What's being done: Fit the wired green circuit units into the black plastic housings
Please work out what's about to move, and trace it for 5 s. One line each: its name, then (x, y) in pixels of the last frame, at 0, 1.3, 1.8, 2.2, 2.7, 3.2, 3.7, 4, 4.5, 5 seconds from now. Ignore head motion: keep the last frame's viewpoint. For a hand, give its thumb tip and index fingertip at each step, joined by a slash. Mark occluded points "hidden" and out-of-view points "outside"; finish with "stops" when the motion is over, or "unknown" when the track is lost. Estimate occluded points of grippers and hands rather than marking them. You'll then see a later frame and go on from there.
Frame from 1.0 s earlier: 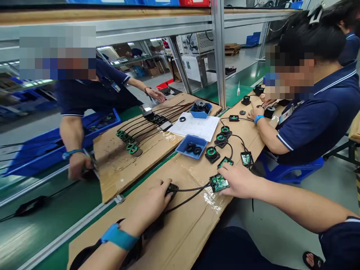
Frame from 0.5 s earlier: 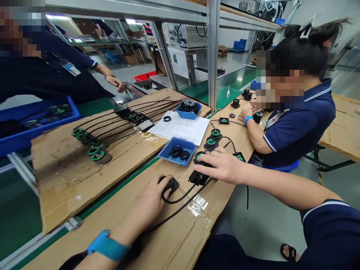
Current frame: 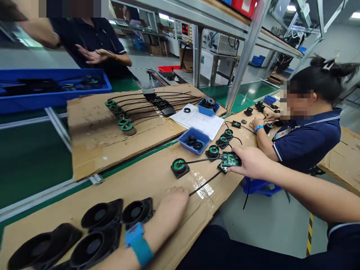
black plastic housing: hidden (136, 213) (125, 214) (116, 216) (105, 217) (99, 215) (123, 209) (135, 206) (128, 215) (115, 234)
wired green circuit unit: (127, 127) (127, 127) (120, 121) (121, 123) (98, 52) (150, 165) (189, 168) (192, 167) (147, 207) (117, 237)
left hand: (179, 199)/(184, 202) (138, 217)/(144, 192) unknown
right hand: (228, 169)/(233, 156) (209, 156)/(209, 146) (123, 128)/(120, 129) (131, 127)/(119, 121) (53, 65)/(86, 24) (126, 191)/(152, 152) (179, 184)/(189, 151) (170, 194)/(187, 150) (141, 221)/(140, 197) (95, 265)/(112, 229)

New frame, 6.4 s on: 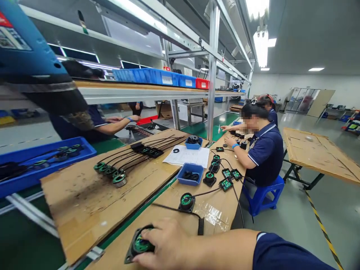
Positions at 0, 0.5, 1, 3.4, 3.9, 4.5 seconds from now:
black plastic housing: (139, 246) (147, 251) (157, 241) (148, 241) stops
wired green circuit unit: (143, 242) (148, 248) (152, 240) (144, 240) stops
wired green circuit unit: (119, 179) (119, 179) (119, 179) (59, 244) (177, 212) (183, 228)
right hand: (135, 269)/(147, 241) (143, 266)/(149, 251) (218, 213)/(205, 214) (80, 237)/(64, 232) (171, 227)/(168, 199) (181, 240)/(170, 217)

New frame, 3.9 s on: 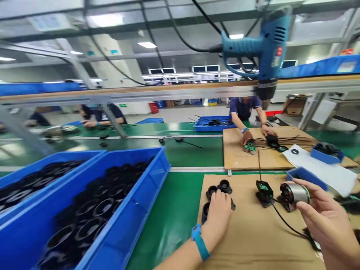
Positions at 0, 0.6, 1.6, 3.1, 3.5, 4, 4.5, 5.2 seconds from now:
black plastic housing: (226, 202) (229, 202) (233, 206) (237, 205) (239, 205) (235, 203) (235, 204) (231, 206)
wired green circuit unit: (295, 194) (296, 210) (252, 205) (239, 200) (242, 200) (236, 200) (237, 200) (232, 202)
left hand: (227, 208)/(226, 198) (234, 205)/(227, 193) (238, 214)/(235, 201) (231, 214)/(232, 198) stops
right hand: (291, 197)/(290, 178) (299, 214)/(291, 191) (252, 213)/(254, 203) (231, 213)/(237, 197) (231, 212)/(234, 198) (229, 211)/(232, 198) (234, 210)/(233, 199) (233, 213)/(230, 199)

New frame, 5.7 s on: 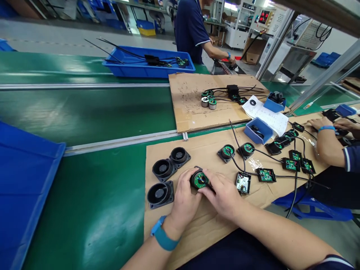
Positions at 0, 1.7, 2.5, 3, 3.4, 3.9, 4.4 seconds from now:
right hand: (202, 188)/(201, 170) (201, 185)/(202, 174) (197, 188)/(198, 171) (193, 190)/(199, 176) (196, 185)/(200, 171) (205, 196)/(205, 177) (243, 184)/(238, 177)

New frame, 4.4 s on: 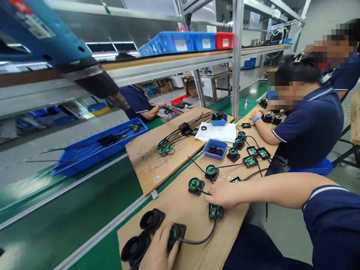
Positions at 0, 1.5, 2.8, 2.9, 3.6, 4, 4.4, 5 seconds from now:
black plastic housing: (177, 235) (189, 188) stops
wired green circuit unit: (175, 233) (188, 186) stops
black plastic housing: (151, 221) hidden (159, 219) (157, 226) (151, 228) (145, 233) (169, 222) (169, 223)
wired green circuit unit: hidden (174, 139) (171, 103) (194, 157) (181, 167) (185, 176) (189, 185) (182, 199)
right hand: (218, 203)/(211, 199) (180, 147)/(173, 144) (182, 145)/(178, 107) (180, 195)/(182, 150) (178, 172)/(186, 157) unknown

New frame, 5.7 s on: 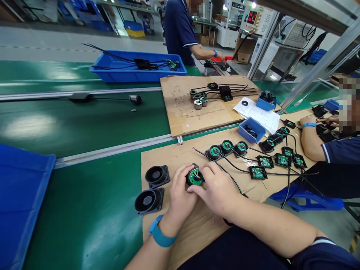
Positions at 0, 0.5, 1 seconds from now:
black plastic housing: (194, 178) (190, 177) (195, 170)
wired green circuit unit: (196, 176) (191, 174) (196, 167)
left hand: (191, 180)/(194, 168) (195, 178)/(188, 167) (206, 194)/(186, 159)
right hand: (189, 188)/(197, 176) (192, 190)/(194, 167) (193, 174)/(193, 165)

